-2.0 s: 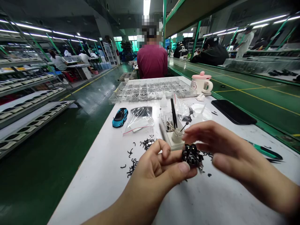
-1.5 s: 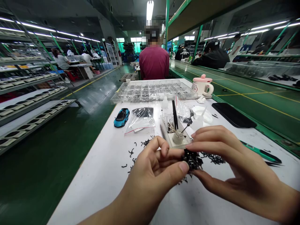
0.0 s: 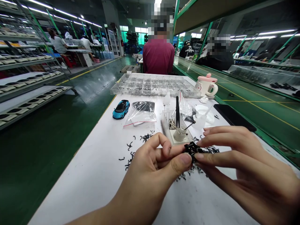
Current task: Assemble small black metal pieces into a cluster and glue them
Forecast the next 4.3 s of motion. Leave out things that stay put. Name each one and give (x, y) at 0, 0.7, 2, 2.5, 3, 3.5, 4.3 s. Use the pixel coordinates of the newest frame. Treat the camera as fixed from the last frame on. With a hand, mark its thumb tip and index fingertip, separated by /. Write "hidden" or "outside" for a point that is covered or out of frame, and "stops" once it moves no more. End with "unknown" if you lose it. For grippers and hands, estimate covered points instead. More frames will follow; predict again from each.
black metal piece cluster: (192, 151) (195, 151) (186, 148) (185, 148) (191, 149) (189, 149) (183, 146)
left hand: (193, 151)/(167, 159) (191, 149)/(166, 153) (188, 147)/(161, 156) (186, 148)/(160, 156) (186, 144)/(165, 150) (189, 145)/(167, 150) (181, 141)/(161, 149)
right hand: (204, 162)/(198, 163) (202, 165)/(210, 155) (196, 157)/(193, 157) (194, 156)/(193, 156) (197, 163)/(200, 152) (196, 161)/(192, 155) (193, 153)/(190, 150)

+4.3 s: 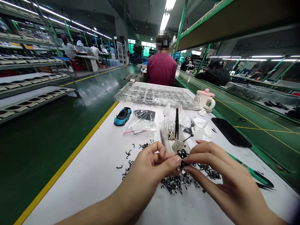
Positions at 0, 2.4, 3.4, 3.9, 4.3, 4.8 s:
black metal piece cluster: (182, 158) outside (190, 173) (183, 169) (180, 165) (186, 174)
black tweezers: (264, 186) (264, 186) (234, 176) (235, 173) (236, 170) (238, 162)
left hand: (181, 153)/(161, 159) (235, 219)/(201, 183) (192, 177)/(191, 161) (183, 169)/(183, 158) (185, 168)/(181, 157) (188, 178)/(187, 165)
right hand: (191, 166)/(189, 162) outside (248, 181)/(236, 179) unknown

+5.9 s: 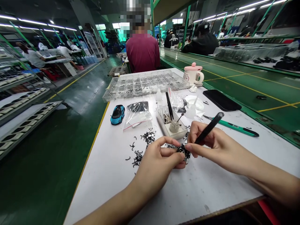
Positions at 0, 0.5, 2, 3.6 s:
black metal piece cluster: (183, 153) (182, 149) (178, 142) (179, 143)
black tweezers: (206, 131) (204, 128) (228, 105) (228, 130)
left hand: (186, 154)/(179, 148) (183, 148)/(174, 146) (174, 136)/(173, 135) (174, 137)/(174, 134)
right hand: (184, 147)/(195, 146) (182, 140)/(194, 142) (215, 111)/(219, 119) (212, 116)/(210, 112)

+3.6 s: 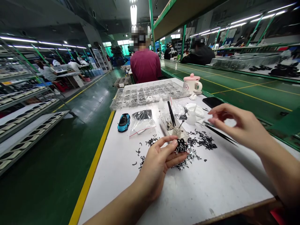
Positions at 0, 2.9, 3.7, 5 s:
left hand: (177, 141)/(177, 139) (185, 144)/(184, 144) (183, 146)/(183, 141) (189, 149)/(186, 142)

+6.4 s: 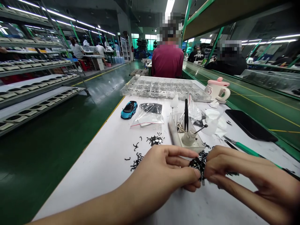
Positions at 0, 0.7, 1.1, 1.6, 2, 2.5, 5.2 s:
black metal piece cluster: (197, 167) (201, 174) (203, 170) (204, 166) (198, 161) (189, 162) (196, 181)
left hand: (210, 174)/(200, 157) (214, 172)/(200, 159) (204, 165)/(200, 154) (206, 162)/(204, 154) (213, 166)/(195, 148) (202, 162)/(187, 150) (204, 197)/(189, 169)
right hand: (212, 181)/(207, 187) (205, 175)/(208, 188) (209, 170)/(206, 177) (212, 178)/(210, 170) (205, 166)/(204, 162) (224, 120)/(237, 112) unknown

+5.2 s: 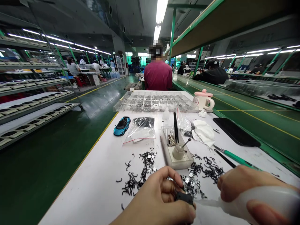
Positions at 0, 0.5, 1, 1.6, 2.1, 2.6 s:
black metal piece cluster: (185, 200) (182, 194) (179, 188) (182, 196) (181, 197) (179, 198)
white squeeze glue bottle: hidden (194, 142) (246, 132) (232, 153) (225, 154) (220, 154)
thin metal applicator stick with black knob: (186, 144) (195, 144) (206, 145) (206, 174) (199, 174) (195, 174)

